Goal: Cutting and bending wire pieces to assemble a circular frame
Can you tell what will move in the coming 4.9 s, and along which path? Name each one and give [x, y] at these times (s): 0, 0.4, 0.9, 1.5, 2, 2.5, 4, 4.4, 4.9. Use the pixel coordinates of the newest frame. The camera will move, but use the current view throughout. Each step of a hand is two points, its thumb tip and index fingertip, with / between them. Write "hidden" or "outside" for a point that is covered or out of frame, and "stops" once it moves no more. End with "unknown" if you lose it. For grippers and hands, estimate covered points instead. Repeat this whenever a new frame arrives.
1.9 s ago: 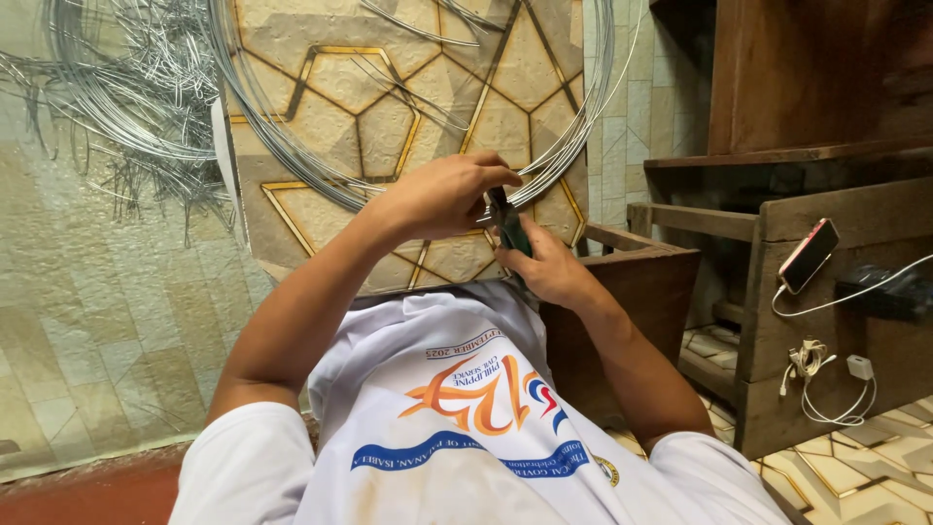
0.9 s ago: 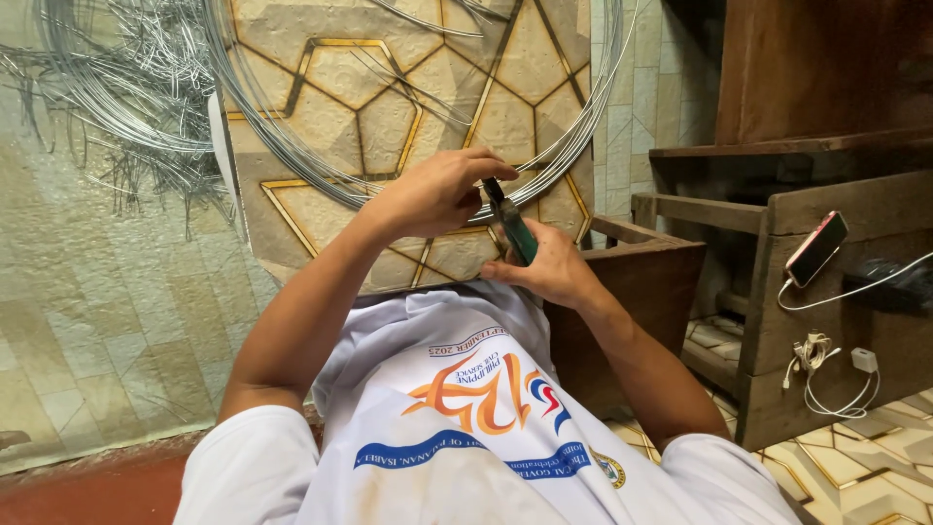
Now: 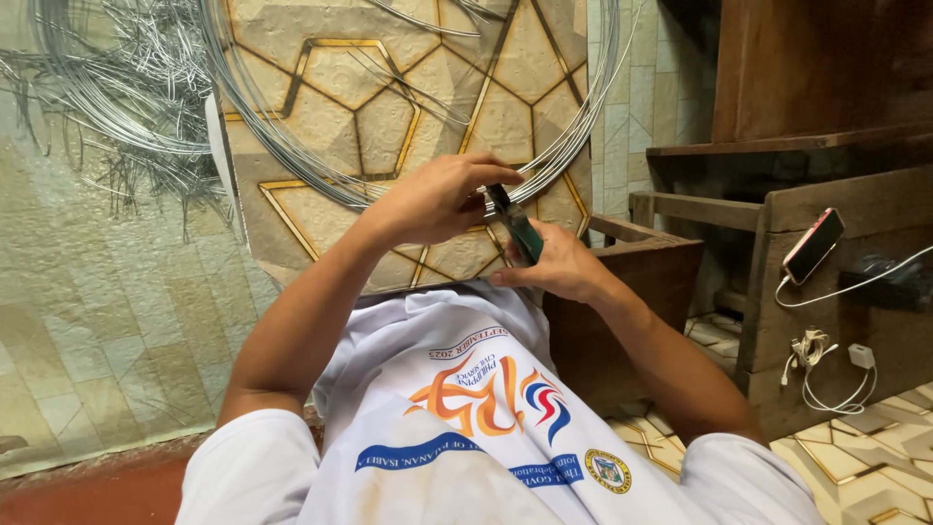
green-handled cutting pliers: [516, 225] [517, 224] [508, 223] [505, 216] [515, 220] [495, 236] [528, 251] stops
large coil of silver wire: [408, 52] [407, 54] [409, 58] [407, 63] [409, 60] [415, 49] [426, 20] [423, 5] [447, 24]
small bunch of cut wire pieces: hidden hidden hidden hidden hidden [470, 188] [417, 28] stops
left hand: [481, 206]/[521, 182] [484, 201]/[524, 180] [480, 207]/[513, 186] [472, 197]/[512, 181] [468, 196]/[508, 183] [461, 198]/[500, 182] [410, 217]/[404, 211] [349, 182]/[345, 181] [287, 128]/[284, 129]
right hand: [490, 280]/[511, 257] [488, 284]/[512, 257] [485, 263]/[514, 258] [486, 249]/[513, 255] [513, 255]/[515, 244] [503, 266]/[503, 219] [506, 182]/[505, 174] [471, 204]/[473, 201] [399, 224]/[399, 219]

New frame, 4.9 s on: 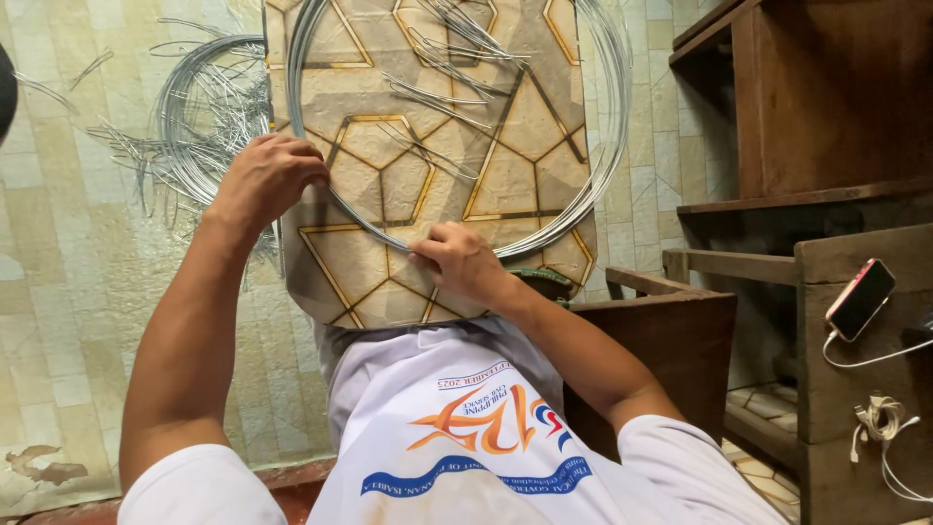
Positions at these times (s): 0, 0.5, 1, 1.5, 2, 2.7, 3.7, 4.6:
few short wire strands: [426, 152] [454, 166] [400, 132] [417, 172] [417, 174] [418, 170] [424, 181] [429, 177]
left hand: [327, 180]/[325, 181] [443, 177]/[454, 152] [385, 113]/[392, 103] [392, 166]/[392, 152] [396, 166]/[396, 152] [398, 162]/[401, 147] [398, 165]/[403, 154] [428, 176]/[434, 171]
right hand: [414, 258]/[413, 254] [418, 246]/[412, 240] [451, 229]/[438, 212] [445, 189]/[442, 183] [441, 188]/[441, 181] [440, 188]/[443, 183] [453, 206]/[453, 207] [455, 199]/[455, 206]

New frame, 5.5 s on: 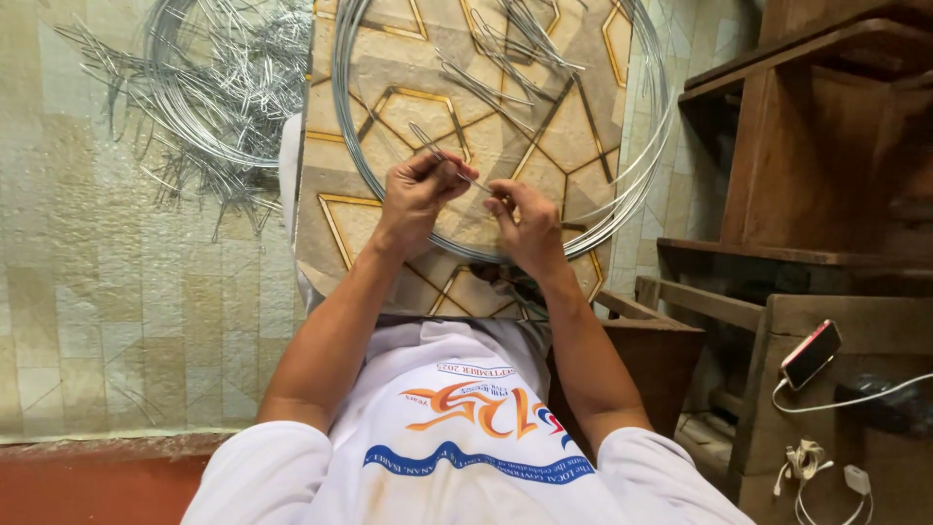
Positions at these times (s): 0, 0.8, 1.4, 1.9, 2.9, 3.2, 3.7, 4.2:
large coil of silver wire: [500, 102] [499, 107] [503, 106] [511, 103] [516, 95] [515, 90] stops
few short wire strands: [449, 160] [446, 165] [514, 221] [448, 124] [468, 150] stops
left hand: [456, 164]/[461, 159] [450, 165]/[455, 161] [519, 220]/[539, 216] [435, 90]/[439, 78] [506, 198]/[508, 193] [498, 217]/[512, 202] [510, 205]/[511, 206] [507, 216]/[504, 208]
right hand: [486, 197]/[489, 188] [503, 198]/[496, 194] [504, 195]/[498, 191] [504, 198]/[497, 198] [508, 212]/[530, 215] [494, 199]/[534, 197] [507, 201]/[534, 200] [514, 200]/[528, 202]

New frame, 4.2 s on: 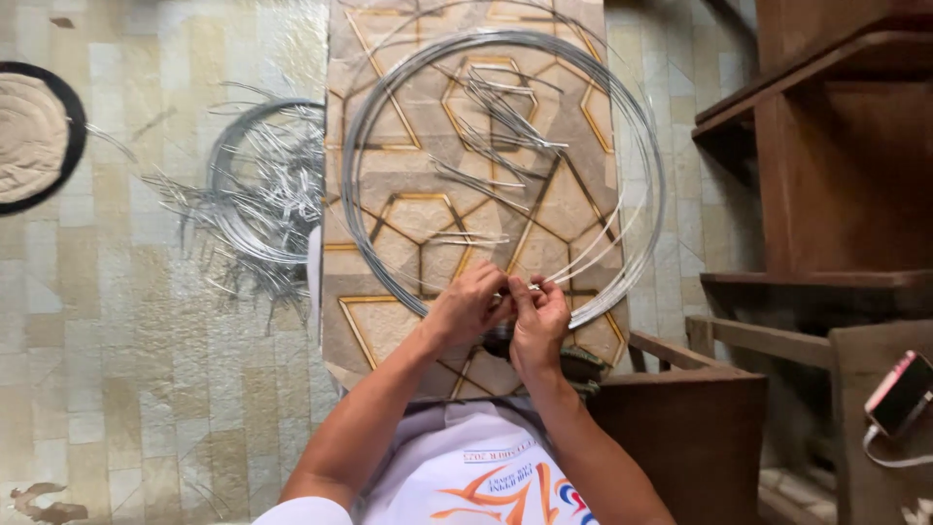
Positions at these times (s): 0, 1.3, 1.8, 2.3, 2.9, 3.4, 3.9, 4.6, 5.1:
green-handled cutting pliers: [571, 362] [571, 362] [571, 362] [571, 362] [571, 362] [571, 362] [571, 362] [519, 354] [518, 344]
large coil of silver wire: [501, 179] [488, 187] [490, 186] [493, 186] [492, 180] [487, 176] [480, 189] [468, 201] [462, 200]
left hand: [511, 298]/[506, 292] [580, 271]/[581, 263] [587, 277]/[585, 271] [593, 275]/[590, 274] [537, 286]/[540, 278] [491, 301]/[490, 297] [467, 293]/[470, 286] stops
right hand: [518, 280]/[533, 279] [512, 283]/[509, 287] [505, 287]/[505, 288] [505, 288]/[507, 285] [649, 223]/[679, 230] [638, 235]/[637, 236] [531, 385]/[554, 337] [533, 359]/[529, 376] [527, 354]/[524, 367]

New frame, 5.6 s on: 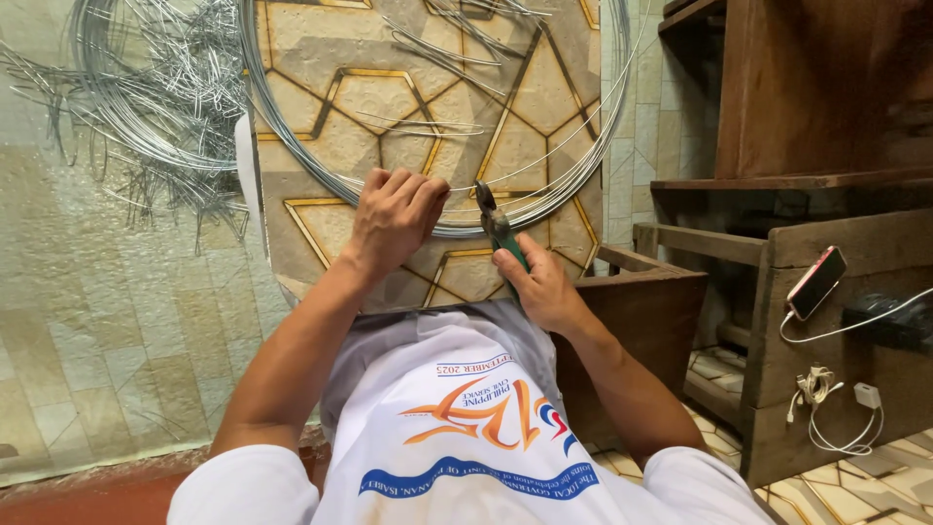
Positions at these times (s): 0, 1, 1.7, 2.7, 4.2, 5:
green-handled cutting pliers: [500, 233] [490, 240] [489, 241] [499, 240] [488, 236] [487, 252]
left hand: [445, 190]/[446, 186] [450, 194]/[450, 191] [450, 197]/[448, 192] [468, 206]/[466, 199] [460, 209]/[506, 204] [449, 224]/[487, 225]
right hand: [498, 253]/[501, 265] [491, 260]/[496, 275] [484, 253]/[492, 273] [474, 285]/[492, 266] [479, 261]/[501, 276] [542, 218]/[532, 184]

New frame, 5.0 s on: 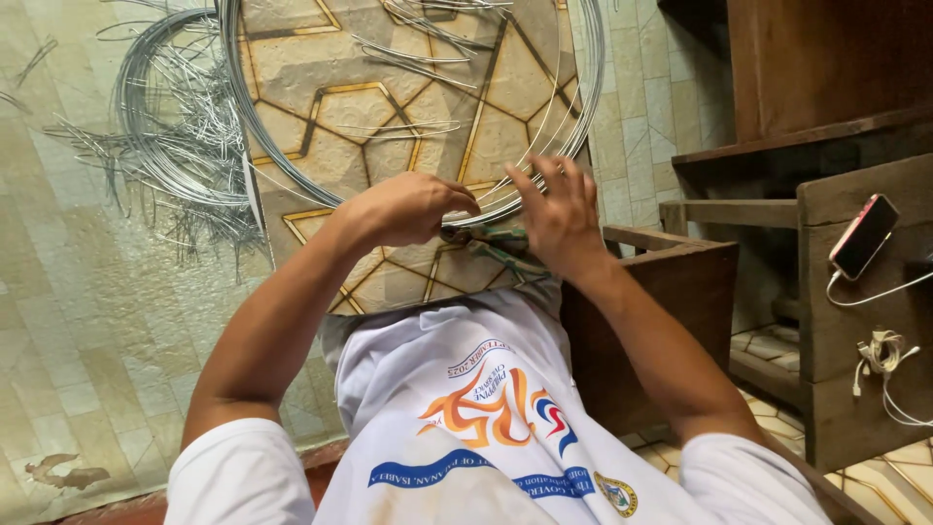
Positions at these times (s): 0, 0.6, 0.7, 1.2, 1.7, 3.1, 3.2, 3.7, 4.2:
few short wire strands: [408, 131] hidden hidden hidden hidden [388, 152] [390, 153] [399, 149] [407, 149]
left hand: [434, 218]/[473, 215] [474, 101]/[498, 74] [463, 136]/[457, 109] [422, 205]/[419, 178] [358, 196]/[360, 199] [349, 134]/[350, 117] [365, 139]/[364, 119] [384, 145]/[389, 127] [388, 148]/[387, 128]
right hand: [525, 201]/[509, 168] [523, 181]/[507, 180] [518, 184]/[509, 183] [506, 188]/[508, 183] [496, 193]/[498, 190] [454, 178]/[449, 172] [454, 175]/[447, 167] [452, 166]/[447, 158] [451, 163]/[448, 154]

